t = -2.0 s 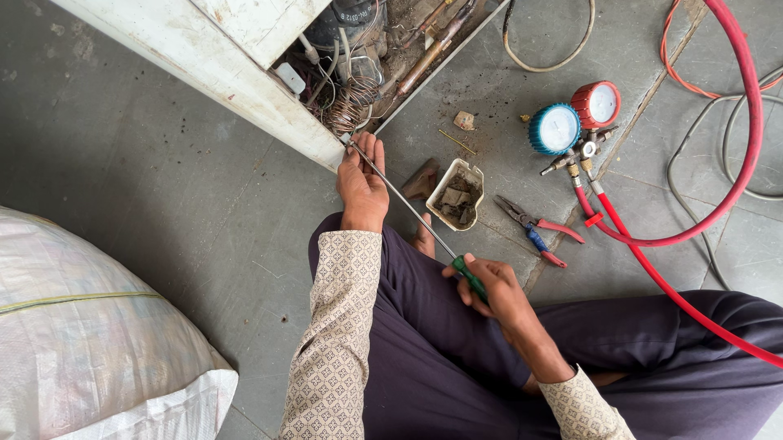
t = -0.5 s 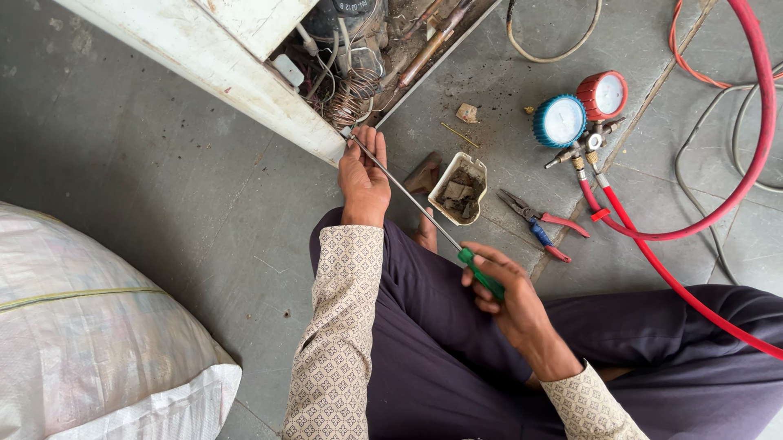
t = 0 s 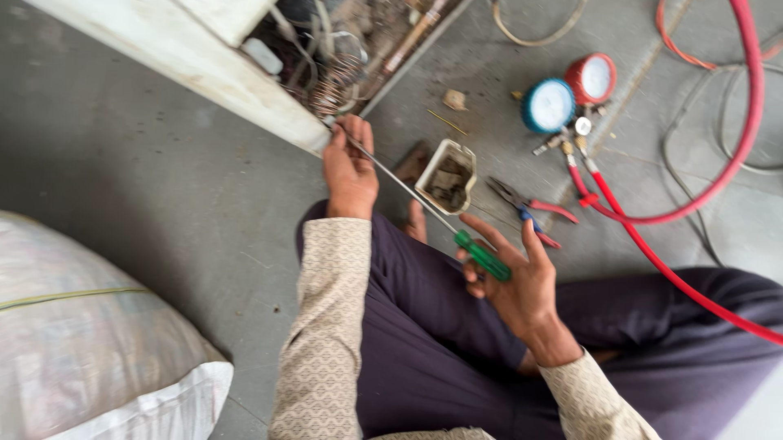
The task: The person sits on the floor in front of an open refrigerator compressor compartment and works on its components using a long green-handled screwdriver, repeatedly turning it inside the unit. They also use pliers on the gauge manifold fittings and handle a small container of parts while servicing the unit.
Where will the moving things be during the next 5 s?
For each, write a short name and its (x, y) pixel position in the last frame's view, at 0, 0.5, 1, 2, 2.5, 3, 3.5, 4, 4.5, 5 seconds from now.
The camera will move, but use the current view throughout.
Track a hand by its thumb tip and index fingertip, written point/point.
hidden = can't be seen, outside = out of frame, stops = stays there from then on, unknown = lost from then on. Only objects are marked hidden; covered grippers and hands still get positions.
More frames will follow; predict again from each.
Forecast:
long green-handled screwdriver: (426, 204) (432, 201) (419, 211) (422, 206) (418, 210) (417, 210) (415, 211) (418, 213) (415, 216) (413, 217)
right hand: (531, 221)/(462, 220) (516, 235)/(483, 230) (464, 266)/(457, 252) (461, 261)/(460, 243) (455, 264)/(455, 248) (452, 263)/(448, 238) (450, 258)/(444, 238) (449, 257)/(446, 237) (456, 260)/(444, 256) (460, 253)/(430, 259)

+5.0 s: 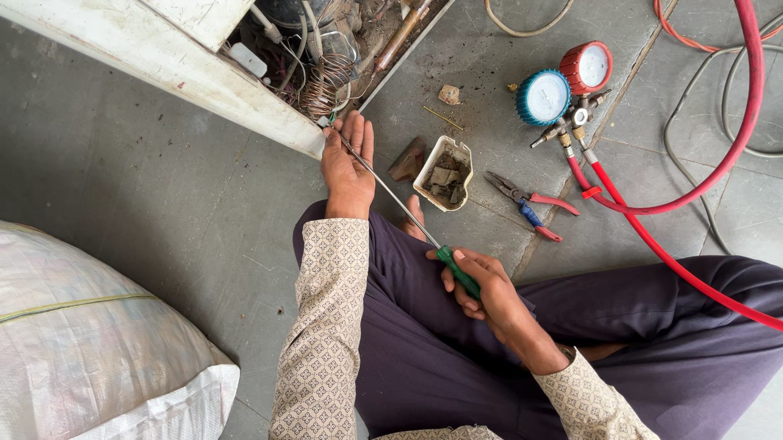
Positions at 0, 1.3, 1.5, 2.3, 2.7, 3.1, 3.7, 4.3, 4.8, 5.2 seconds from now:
long green-handled screwdriver: (410, 215) (414, 216) (417, 212) (417, 209) (416, 213) (415, 212) (419, 215) (412, 205) (420, 208) (426, 205)
left hand: (324, 129)/(339, 121) (330, 128)/(344, 116) (334, 129)/(343, 123) (333, 138)/(346, 125) (334, 135)/(344, 128) (334, 133)/(343, 126) (335, 130)/(345, 123) (340, 132)/(349, 125) (333, 129)/(343, 122) (337, 134)/(350, 131)
right hand: (458, 250)/(429, 257) (458, 260)/(446, 250) (460, 257)/(450, 247) (461, 255)/(451, 237) (455, 256)/(437, 253) (447, 252)/(441, 236) (472, 244)/(434, 253) (450, 258)/(454, 231) (465, 255)/(453, 235) (468, 259)/(464, 231)

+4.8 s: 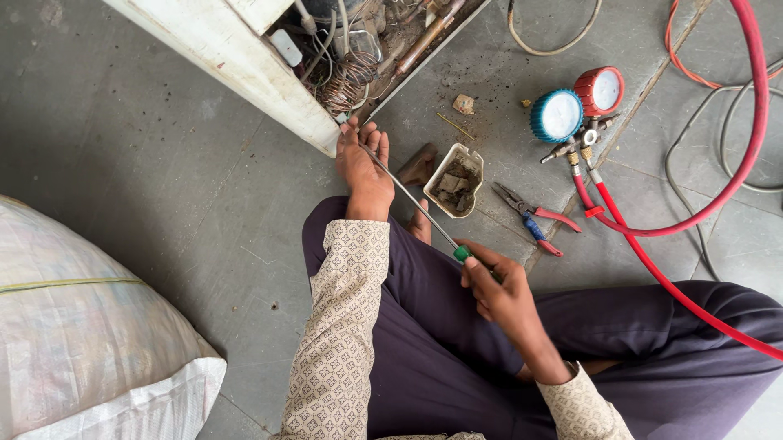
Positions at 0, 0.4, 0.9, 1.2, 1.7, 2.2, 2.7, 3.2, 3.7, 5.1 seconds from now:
long green-handled screwdriver: (426, 214) (433, 211) (554, 176) (541, 186) (556, 184) (560, 179) (534, 183) (542, 181) (543, 166) outside
small white parts container: (455, 182) (455, 182) (455, 182) (455, 182) (455, 182) (489, 143) (506, 145) stops
small metal screw: hidden hidden (365, 148) hidden hidden hidden (459, 178) hidden hidden (474, 193)
left hand: (343, 128)/(353, 122) (346, 133)/(360, 132) (362, 130)/(363, 141) (381, 131)/(383, 137) (428, 145)/(415, 159) (476, 167)/(449, 174) (450, 184)/(455, 174) (446, 184)/(452, 175) (480, 181)/(467, 180) outside
right hand: (467, 264)/(456, 243) (471, 268)/(469, 239) (564, 251)/(569, 219) (555, 251)/(557, 220) (566, 247)/(566, 218) (568, 248)/(570, 219) (547, 251)/(548, 222) (553, 261)/(566, 240) (569, 248)/(560, 223) outside/(782, 40)

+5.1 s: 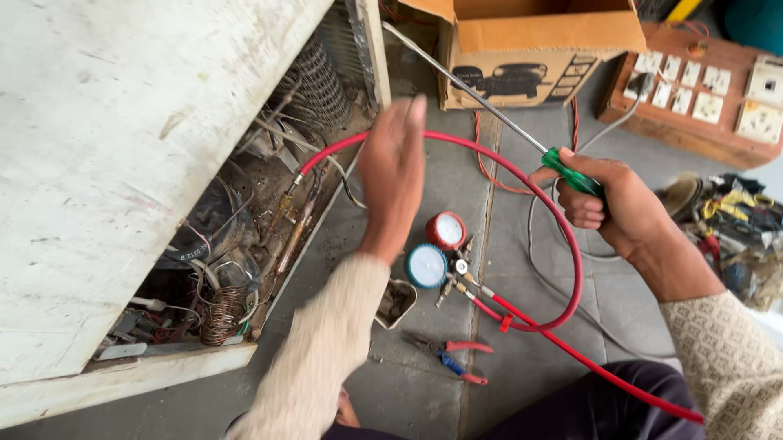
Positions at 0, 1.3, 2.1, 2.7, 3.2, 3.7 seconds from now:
long green-handled screwdriver: (499, 115) (471, 83) (482, 78) (496, 65) (617, 208) (517, 92)
left hand: (417, 117)/(415, 111) (419, 32)/(391, 33) (411, 21)/(389, 29) outside outside/(370, 3) (380, 18)/(371, 3)
right hand: (562, 151)/(529, 180) (528, 104)/(509, 136) (536, 90)/(518, 131) (543, 97)/(546, 95) (667, 244)/(668, 265) (592, 123)/(581, 156)

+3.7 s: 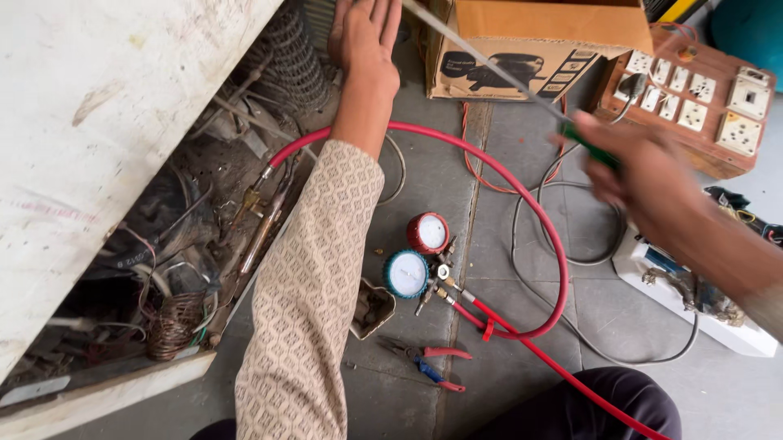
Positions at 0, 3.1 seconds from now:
long green-handled screwdriver: (516, 84) (549, 29)
right hand: (595, 126)/(578, 160) (566, 41)/(570, 47)

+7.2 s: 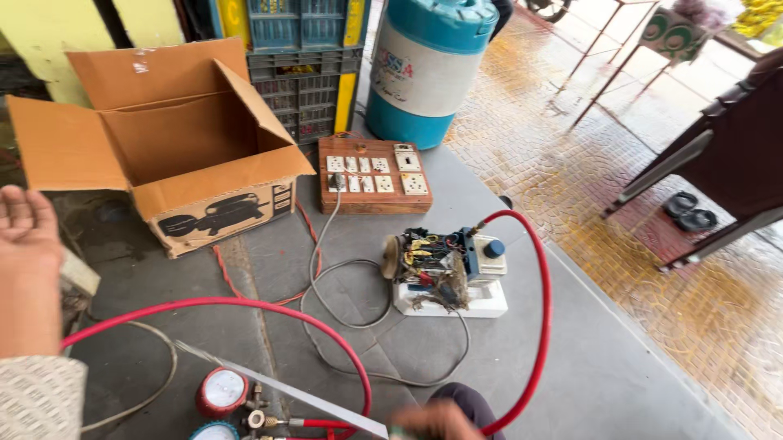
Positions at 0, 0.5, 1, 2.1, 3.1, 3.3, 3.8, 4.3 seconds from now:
long green-handled screwdriver: (312, 401) hidden hidden outside stops
left hand: (16, 208)/(23, 189) (36, 200)/(45, 180) (51, 190)/(70, 178) outside outside outside outside outside

